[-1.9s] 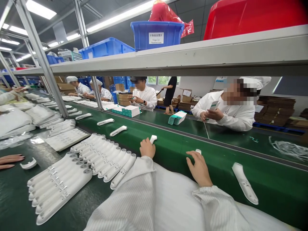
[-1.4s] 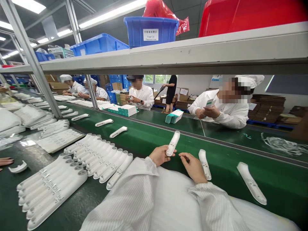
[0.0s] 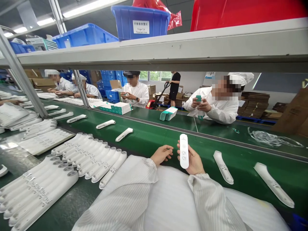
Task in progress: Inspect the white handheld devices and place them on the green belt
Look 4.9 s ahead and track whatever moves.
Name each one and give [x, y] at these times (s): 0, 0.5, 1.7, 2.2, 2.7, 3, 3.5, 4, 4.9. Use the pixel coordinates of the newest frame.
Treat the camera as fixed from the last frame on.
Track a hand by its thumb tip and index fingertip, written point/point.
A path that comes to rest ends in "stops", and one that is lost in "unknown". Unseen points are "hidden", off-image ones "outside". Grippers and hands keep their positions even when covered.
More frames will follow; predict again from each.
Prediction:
white handheld device: [184, 151] [184, 151] [273, 182] stops
white handheld device: [124, 134] [124, 134] [146, 138] [170, 138] [179, 141] [179, 142] [182, 148] [183, 149] [188, 150]
left hand: [173, 150]/[174, 149] [174, 152]/[174, 151] [148, 142]/[149, 142] [169, 143]/[171, 142] [177, 148]/[179, 144] [176, 150]/[179, 144] [183, 155]/[178, 141] [171, 145]/[172, 147] [165, 145]/[166, 141]
right hand: [187, 143]/[179, 142] [180, 148]/[187, 142] [177, 154]/[172, 152] [177, 152]/[174, 149] [181, 144]/[178, 142] [182, 146]/[179, 141] [185, 143]/[180, 143] [186, 144]/[180, 143] [186, 152]/[185, 145]

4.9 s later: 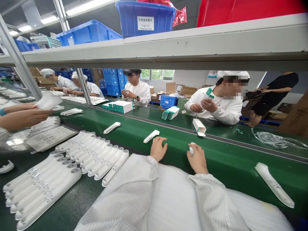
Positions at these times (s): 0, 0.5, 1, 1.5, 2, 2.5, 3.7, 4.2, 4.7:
white handheld device: [192, 150] [282, 183] stops
white handheld device: [151, 136] [157, 138] [173, 140] [182, 144] [185, 146] [187, 149] [189, 149] [206, 161] [206, 161]
white handheld device: [112, 128] [112, 128] [112, 128] [112, 128] [112, 128] [112, 128] [112, 128] [158, 140] [174, 139]
left hand: [167, 145]/[168, 140] [155, 142]/[157, 140] [173, 152]/[173, 142] [177, 151]/[182, 146] [185, 162]/[179, 140] [174, 147]/[175, 148] [165, 145]/[167, 142] [154, 140]/[157, 143] [171, 143]/[173, 141]
right hand: [189, 152]/[187, 145] [179, 152]/[176, 152] [180, 147]/[178, 144] [183, 147]/[179, 143] [187, 144]/[184, 144] [188, 144]/[183, 140] [185, 152]/[183, 146] [179, 154]/[175, 150] [179, 152]/[176, 150]

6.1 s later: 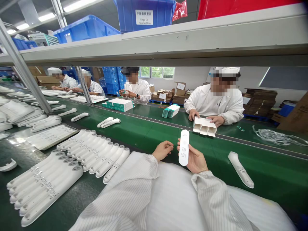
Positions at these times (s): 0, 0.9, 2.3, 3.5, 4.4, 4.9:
white handheld device: [184, 148] [187, 148] [302, 179] stops
white handheld device: [111, 123] [111, 123] [111, 123] [111, 123] [167, 132] [186, 135]
left hand: [174, 148]/[173, 147] [171, 151]/[174, 149] [170, 154]/[175, 151] [159, 142]/[158, 134] [163, 140]/[166, 139] [177, 150]/[179, 141]
right hand: [187, 145]/[181, 139] [183, 149]/[189, 142] [172, 158]/[171, 160] [172, 158]/[169, 159] [175, 150]/[173, 151] [185, 142]/[183, 141]

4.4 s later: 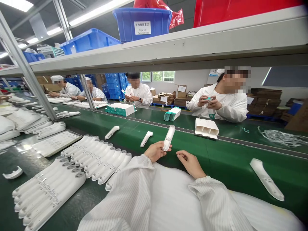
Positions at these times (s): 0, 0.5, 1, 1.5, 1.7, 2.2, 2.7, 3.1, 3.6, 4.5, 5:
white handheld device: [168, 138] [184, 142] [191, 147] [193, 152] [193, 152] [192, 153] [195, 149] [207, 161] stops
white handheld device: [146, 139] [146, 139] [146, 139] [165, 141] [171, 142] [181, 142] [182, 144] [186, 149] [188, 151] [189, 153] [259, 178]
white handheld device: [112, 132] [112, 132] [112, 132] [112, 132] [112, 132] [112, 132] [112, 132] [112, 132] [148, 140] [177, 144] [179, 144]
left hand: [165, 144]/[168, 143] [180, 155]/[182, 145] [187, 160]/[183, 149] [164, 147]/[164, 148] [164, 144]/[169, 146] [179, 152]/[182, 145] [181, 158]/[183, 144] [187, 159]/[183, 144] [149, 144]/[146, 139] [178, 148]/[180, 144] [181, 154]/[182, 142]
right hand: [178, 155]/[176, 155] [188, 145]/[186, 145] [190, 143]/[187, 143] [195, 143]/[184, 142] [194, 144]/[184, 142] [188, 153]/[193, 145] [188, 147]/[186, 145] [191, 143]/[186, 143] [192, 145]/[186, 141] [187, 157]/[189, 152] [188, 146]/[185, 145]

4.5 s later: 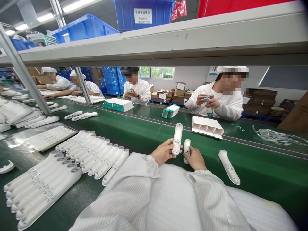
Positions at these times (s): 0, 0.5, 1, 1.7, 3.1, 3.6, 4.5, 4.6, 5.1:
white handheld device: [187, 150] [254, 174] [254, 174] [254, 174] [254, 174] [254, 174] hidden hidden hidden
white handheld device: [177, 139] [179, 140] [182, 141] [186, 145] [186, 148] [188, 152] [201, 162] stops
left hand: [176, 144]/[178, 140] [178, 151]/[179, 139] [181, 154]/[180, 139] [186, 160]/[181, 138] [176, 150]/[177, 149] [178, 154]/[178, 151] [173, 156]/[177, 154] stops
right hand: [184, 154]/[186, 148] [186, 143]/[183, 142] [187, 141]/[186, 140] [188, 141]/[185, 141] [185, 143]/[183, 143] [186, 154]/[189, 148] [173, 159]/[171, 159] stops

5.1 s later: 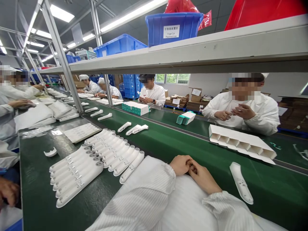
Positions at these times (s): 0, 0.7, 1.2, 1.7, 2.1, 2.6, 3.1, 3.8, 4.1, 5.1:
white handheld device: [141, 129] [141, 129] [141, 129] [141, 129] [162, 135] [178, 142] [231, 148] [249, 155] [238, 160] [248, 167]
white handheld device: [133, 130] [133, 130] [133, 130] [133, 130] [133, 130] [133, 130] [133, 130] [133, 130] [180, 144] [190, 152]
left hand: [189, 165]/[194, 164] [189, 165]/[194, 164] [189, 165]/[194, 164] [190, 165]/[195, 164] [160, 141]/[158, 135] [168, 143]/[172, 146] [195, 159]/[198, 153] [203, 172]/[203, 158] [191, 151]/[188, 147] [194, 158]/[193, 146]
right hand: [190, 169]/[186, 166] [190, 169]/[187, 169] [190, 169]/[187, 168] [190, 168]/[187, 168] [188, 168]/[185, 167] [189, 166]/[186, 165] [204, 152]/[200, 148] [213, 151]/[207, 149] [216, 150]/[206, 148] [217, 149]/[204, 151]

